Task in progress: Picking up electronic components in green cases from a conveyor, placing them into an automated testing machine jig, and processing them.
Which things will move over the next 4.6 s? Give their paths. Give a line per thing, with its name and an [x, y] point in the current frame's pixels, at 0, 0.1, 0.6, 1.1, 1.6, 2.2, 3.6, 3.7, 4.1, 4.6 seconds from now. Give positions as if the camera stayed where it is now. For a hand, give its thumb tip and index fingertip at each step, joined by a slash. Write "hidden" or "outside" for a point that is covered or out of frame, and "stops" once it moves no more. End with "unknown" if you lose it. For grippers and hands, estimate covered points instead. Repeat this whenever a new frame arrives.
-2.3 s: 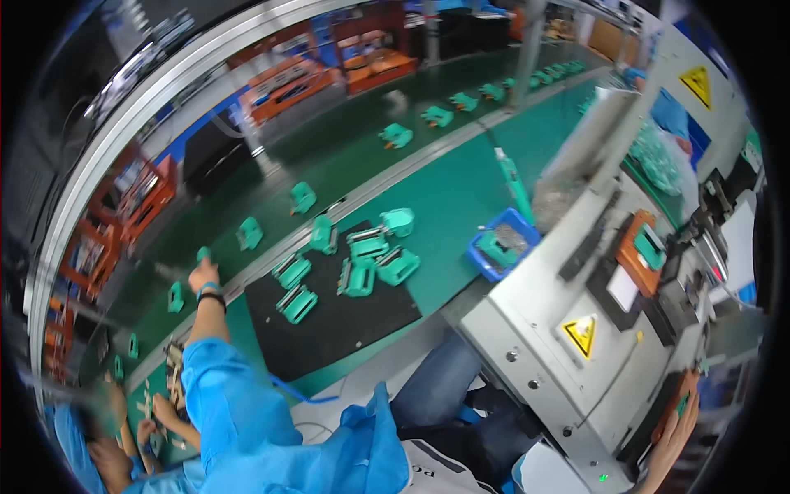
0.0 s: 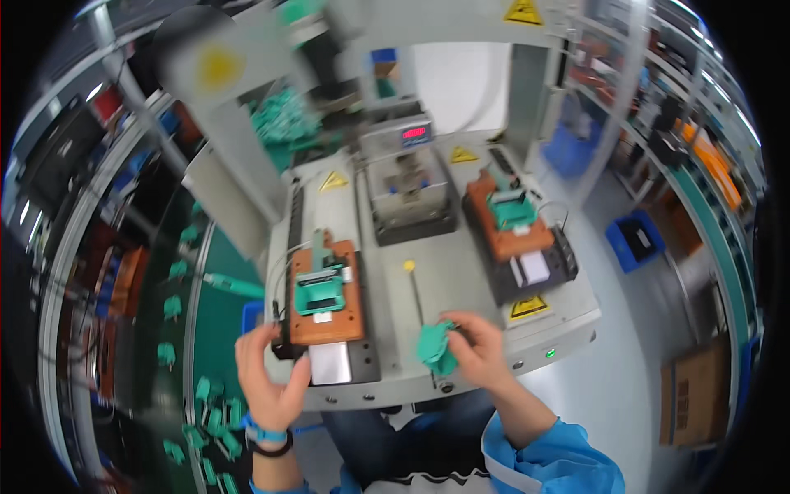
green cased component: [318, 293] [318, 293] [303, 311] [141, 428] outside outside stops
green cased component: [437, 347] [441, 348] [422, 335] [338, 289] [349, 282] [317, 222] stops
green cased component: [174, 452] [174, 452] [174, 452] [174, 452] [174, 452] [157, 467] [338, 449] [340, 447] [350, 435] [361, 433]
left hand: [302, 359]/[278, 331] [304, 348]/[290, 326] [297, 310]/[291, 318] [169, 426]/[175, 436] outside [179, 467]/[186, 471] [358, 459]/[335, 441] [362, 459]/[338, 441] [364, 454]/[338, 432] [371, 452]/[345, 430]
right hand: [448, 335]/[444, 317] [452, 335]/[448, 316] [424, 320]/[416, 305] [315, 286]/[309, 274] [334, 309]/[311, 268] [368, 349]/[349, 298] [366, 427]/[355, 405] [366, 427]/[359, 406] [378, 419]/[377, 403] [386, 418]/[388, 402]

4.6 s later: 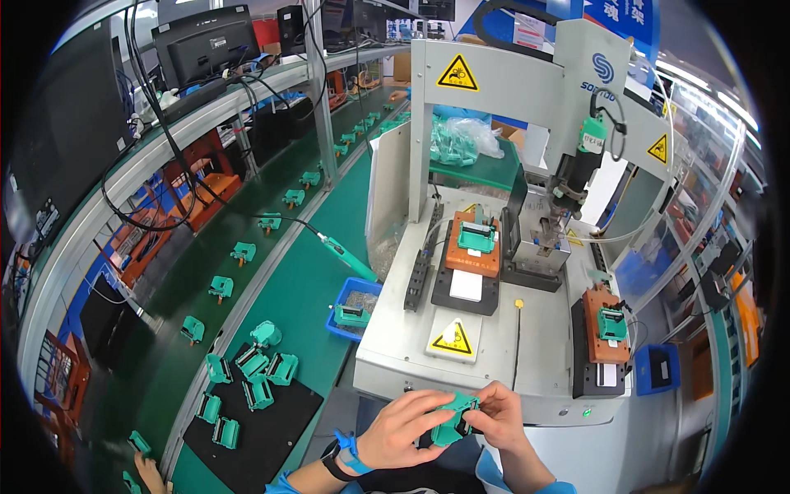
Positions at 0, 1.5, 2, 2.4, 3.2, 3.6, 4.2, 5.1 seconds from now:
green cased component: [611, 324] [364, 350] [140, 403] [153, 427] [153, 427] [153, 427] hidden hidden
green cased component: [476, 237] [476, 237] [476, 237] [476, 237] [476, 237] [476, 237] [476, 237] [244, 330]
green cased component: [456, 419] [604, 326] [618, 321] [616, 323] [602, 272] stops
green cased component: [193, 329] [193, 329] [193, 329] [193, 329] [227, 349] [464, 418] [521, 387] [473, 297]
left hand: [448, 441]/[453, 409] [289, 354]/[290, 369] [141, 412]/[147, 417] [180, 377]/[173, 374] [232, 364]/[226, 358] [435, 440]/[440, 418] [454, 393]/[450, 362] [224, 336]/[227, 347]
right hand: [468, 416]/[474, 404] [606, 316]/[604, 305] [632, 307]/[630, 298] [634, 326]/[635, 313] [512, 374]/[519, 355] [466, 417]/[461, 383] [525, 386]/[532, 371] [469, 281]/[467, 269]

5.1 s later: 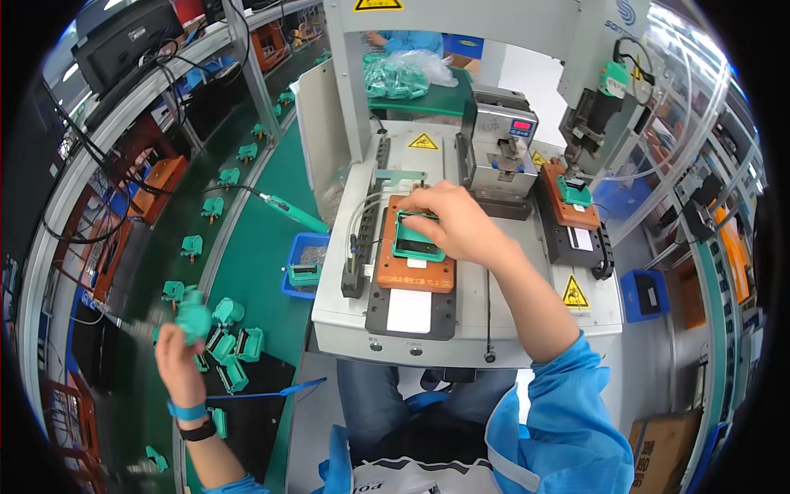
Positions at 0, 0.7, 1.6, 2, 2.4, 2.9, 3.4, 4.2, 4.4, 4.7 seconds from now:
green cased component: [193, 317] [154, 409] [150, 425] [150, 425] hidden hidden hidden hidden hidden hidden
green cased component: [574, 190] [574, 190] [574, 190] [574, 190] [574, 190] [574, 190] [574, 190] [585, 258] [568, 276] [171, 309]
green cased component: [420, 236] [430, 235] [430, 235] [422, 169] stops
green cased component: [173, 291] [173, 291] [173, 291] [162, 349] [166, 375] [475, 394] [573, 359] [621, 307] [619, 273] [584, 255]
left hand: [177, 329]/[184, 339] [154, 408]/[153, 419] [156, 393]/[146, 395] [162, 355]/[166, 363] [150, 375]/[156, 349] [407, 414]/[409, 391] [529, 382]/[563, 350] [558, 242]/[536, 251] [508, 250]/[484, 267] [148, 327]/[155, 319]
right hand: [414, 218]/[410, 204] [413, 220]/[407, 209] [429, 251]/[434, 210] [436, 308]/[443, 281] [346, 404]/[341, 377] [431, 396]/[417, 356] [576, 357]/[580, 350] [641, 310]/[647, 293] [649, 276]/[653, 257] [587, 242]/[582, 228]

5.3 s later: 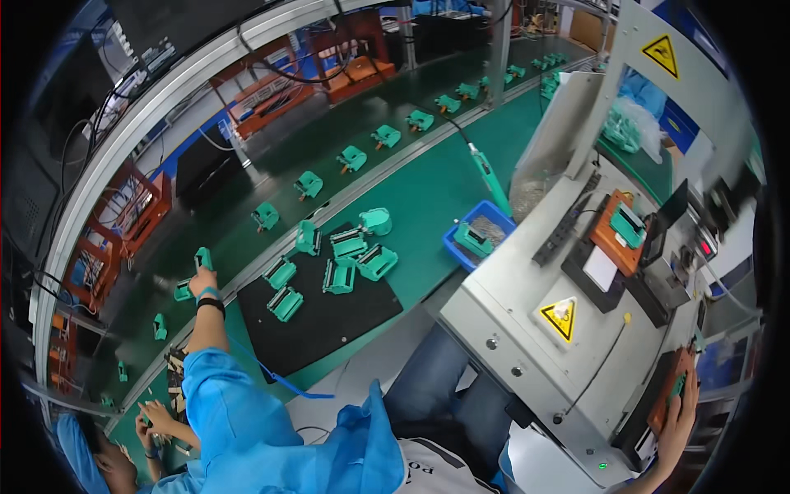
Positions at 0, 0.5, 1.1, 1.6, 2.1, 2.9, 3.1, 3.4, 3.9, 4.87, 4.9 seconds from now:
green cased component: [627, 226] [627, 226] [627, 226] [627, 226] [627, 226] [584, 277] [493, 201] [264, 201] [222, 260] stops
green cased component: [678, 387] [677, 396] [701, 331] stops
green cased component: [265, 215] [263, 224] [329, 215] [501, 387] [576, 392] [657, 310] [592, 276] [590, 283] [603, 282] [626, 224] [626, 224]
green cased component: [309, 184] [309, 184] [309, 184] [309, 184] [309, 184] [309, 184] [309, 184] [309, 184] [309, 184] [562, 376] [566, 388]
left hand: [206, 265]/[212, 272] [276, 234]/[260, 222] [334, 236]/[335, 208] [485, 407]/[523, 379] [526, 347]/[548, 312] [572, 256]/[551, 256] [465, 192]/[453, 205] [253, 206]/[256, 216] [249, 234]/[242, 237] [539, 395]/[562, 369] [548, 408]/[569, 389]
right hand: [680, 395]/[690, 374] [670, 399]/[687, 380] [599, 405]/[623, 384] [512, 389]/[520, 357] [591, 396]/[602, 380] [682, 309]/[689, 289] [610, 260]/[612, 251] [598, 264]/[601, 260] [594, 294]/[607, 254] [601, 410]/[616, 337] [598, 412]/[613, 343]

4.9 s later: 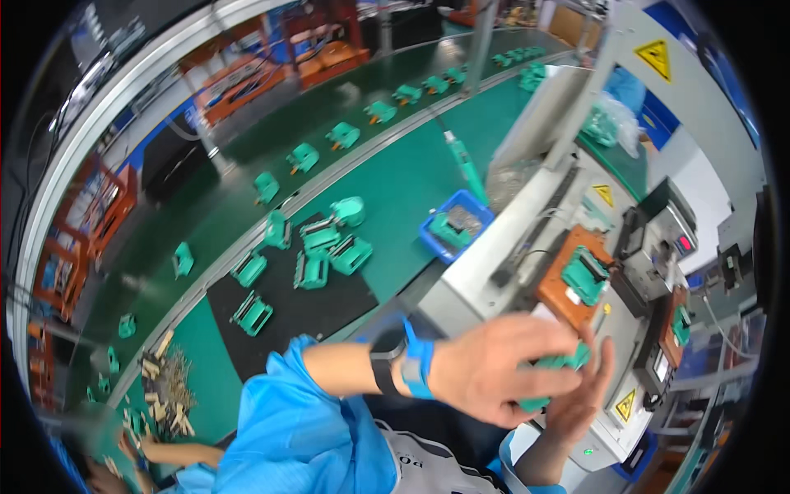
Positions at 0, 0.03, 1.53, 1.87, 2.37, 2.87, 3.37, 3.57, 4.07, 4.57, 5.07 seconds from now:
green cased component: [680, 326] [680, 326] [680, 326] [650, 380] [624, 458] [277, 197] [190, 245] [185, 252] [185, 252] hidden hidden
green cased component: [552, 374] [556, 385] [609, 474] [610, 470] [659, 388] [654, 382] [661, 383] [659, 388] stops
green cased component: [265, 186] [265, 186] [265, 186] [265, 186] [265, 186] [265, 186] [265, 186] [216, 206] [243, 186] [540, 417] [573, 446]
left hand: [534, 395]/[559, 371] [541, 407]/[565, 389] [642, 384]/[639, 372] [646, 385]/[636, 380] [586, 425]/[575, 421] [238, 208]/[244, 216] [199, 248]/[200, 257] [233, 228]/[223, 224] [222, 213]/[230, 220] [437, 398]/[457, 366] [462, 412]/[492, 374]
right hand: [593, 407]/[604, 335] [590, 409]/[600, 341] [622, 477]/[631, 472] [625, 469]/[633, 463] [666, 383]/[672, 370] [657, 385]/[665, 364] [658, 390]/[674, 373] [654, 388]/[672, 366] [598, 387]/[623, 367] [505, 395]/[506, 353] [496, 380]/[490, 363]

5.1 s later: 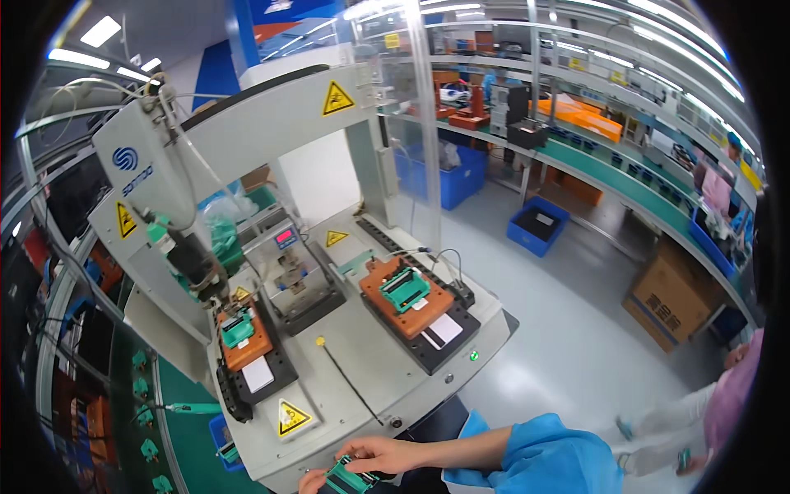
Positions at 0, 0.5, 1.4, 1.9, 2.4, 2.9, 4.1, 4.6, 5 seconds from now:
green cased component: [237, 327] [237, 327] [237, 327] [237, 327] [237, 327] [237, 327] outside hidden hidden
green cased component: [349, 478] [371, 460] [409, 474] [433, 476] [420, 481] [465, 382] [262, 384] [270, 369] [256, 385]
green cased component: hidden [666, 359] [666, 359] [522, 332] [373, 403] outside hidden outside outside
left hand: outside/[328, 479] [334, 480]/[299, 453] [427, 418]/[422, 378] [507, 356]/[512, 335] [373, 434]/[353, 420] outside outside unknown
right hand: [347, 467]/[338, 463] [360, 449]/[346, 446] [377, 474]/[362, 464] [404, 477]/[397, 471] [422, 472]/[406, 470] [438, 397]/[428, 386] [251, 376]/[244, 368] [253, 364]/[245, 359] [262, 394]/[247, 367]

